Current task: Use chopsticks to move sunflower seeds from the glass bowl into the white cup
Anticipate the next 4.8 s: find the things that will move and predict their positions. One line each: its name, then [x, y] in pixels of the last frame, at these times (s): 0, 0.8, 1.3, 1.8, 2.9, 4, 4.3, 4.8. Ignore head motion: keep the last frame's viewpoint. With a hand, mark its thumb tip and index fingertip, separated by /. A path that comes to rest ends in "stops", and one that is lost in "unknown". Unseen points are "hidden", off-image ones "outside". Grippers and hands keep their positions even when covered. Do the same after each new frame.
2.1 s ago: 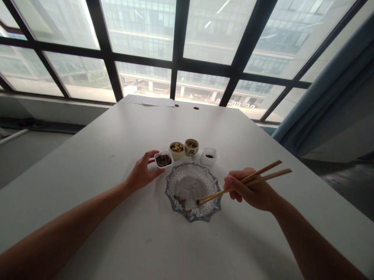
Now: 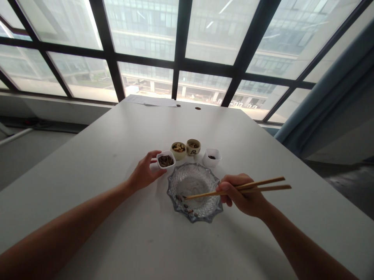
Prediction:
pair of wooden chopsticks: [237, 190] [261, 164] [230, 188] [235, 186] [246, 193] [210, 173] [237, 177] [238, 198]
right hand: [219, 184]/[223, 201] [249, 152]/[244, 160] [216, 178]/[212, 194] [224, 174]/[216, 188] [231, 184]/[234, 201] [197, 167]/[195, 174] [222, 164]/[215, 180] [213, 191]/[223, 210]

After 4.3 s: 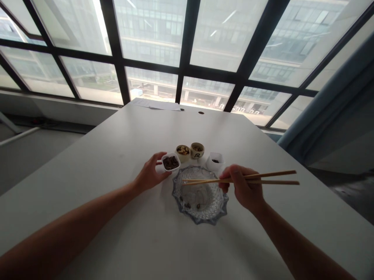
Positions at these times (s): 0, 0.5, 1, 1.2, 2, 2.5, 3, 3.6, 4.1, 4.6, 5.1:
pair of wooden chopsticks: [241, 180] [242, 200] [240, 198] [236, 200] [235, 197] [232, 193] [229, 193] [273, 173] [262, 175] [233, 197] [240, 198]
right hand: [227, 167]/[219, 182] [218, 193]/[227, 212] [220, 189]/[226, 208] [214, 194]/[223, 209] [216, 194]/[217, 202] [216, 184]/[216, 199] [212, 189]/[214, 200] [256, 159]/[249, 165] [251, 162]/[241, 172] [216, 193]/[220, 205] [221, 195]/[226, 207]

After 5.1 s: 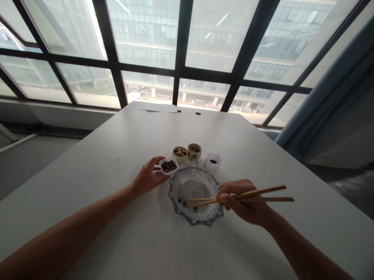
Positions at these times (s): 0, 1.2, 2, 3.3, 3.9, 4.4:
pair of wooden chopsticks: [237, 198] [253, 170] [232, 204] [231, 206] [235, 184] [228, 199]
right hand: [218, 195]/[223, 207] [238, 160]/[236, 169] [212, 201]/[215, 209] [213, 206]/[206, 210] [226, 172]/[217, 185] [209, 194]/[212, 204]

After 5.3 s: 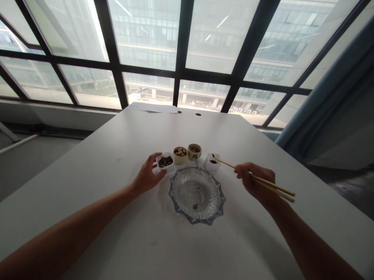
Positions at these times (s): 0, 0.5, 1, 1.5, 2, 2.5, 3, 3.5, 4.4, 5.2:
pair of wooden chopsticks: [252, 176] [250, 194] [240, 202] [234, 196] [233, 198] [237, 200] [240, 200] [248, 198] [220, 194] [193, 199]
right hand: [237, 166]/[236, 172] [230, 189]/[238, 203] [217, 202]/[224, 212] [217, 193]/[220, 206] [215, 191]/[220, 208] [217, 193]/[224, 212] [219, 192]/[227, 211] [237, 201]/[230, 192] [208, 188]/[209, 185] [210, 178]/[202, 172]

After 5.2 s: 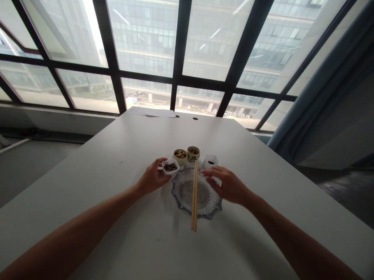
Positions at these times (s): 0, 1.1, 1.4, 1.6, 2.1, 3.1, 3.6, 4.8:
pair of wooden chopsticks: [195, 195] [195, 195] [195, 195] [195, 195] [195, 195] [195, 195] [195, 195] [272, 190]
white square cup full of sunflower seeds: [170, 167] [171, 167] [170, 167] [170, 167] [170, 167] [161, 157] [218, 147] [222, 159]
white square cup with a few dark seeds: [211, 162] [256, 156] stops
cream cup with a black character: [193, 154] [193, 154] [193, 154] [196, 153] [238, 156] [247, 159] stops
cream cup of yellow nuts: [181, 156] [181, 156] [181, 156] [181, 156] [181, 156] [211, 154] [231, 157] [231, 157]
scalloped glass bowl: [196, 193] [196, 193] [196, 193] [196, 193] [196, 193] [196, 193] [196, 193] [269, 189]
left hand: [169, 175]/[167, 160] [170, 174]/[167, 161] [169, 174]/[166, 161] [168, 174]/[165, 161] [169, 174]/[165, 161] [162, 161]/[155, 148] [215, 154]/[214, 140] [173, 162]/[170, 158]
right hand: [209, 176]/[202, 171] [248, 149]/[248, 140] [193, 152]/[192, 143] [193, 155]/[191, 149] [237, 157]/[233, 151] [207, 155]/[205, 150] unknown

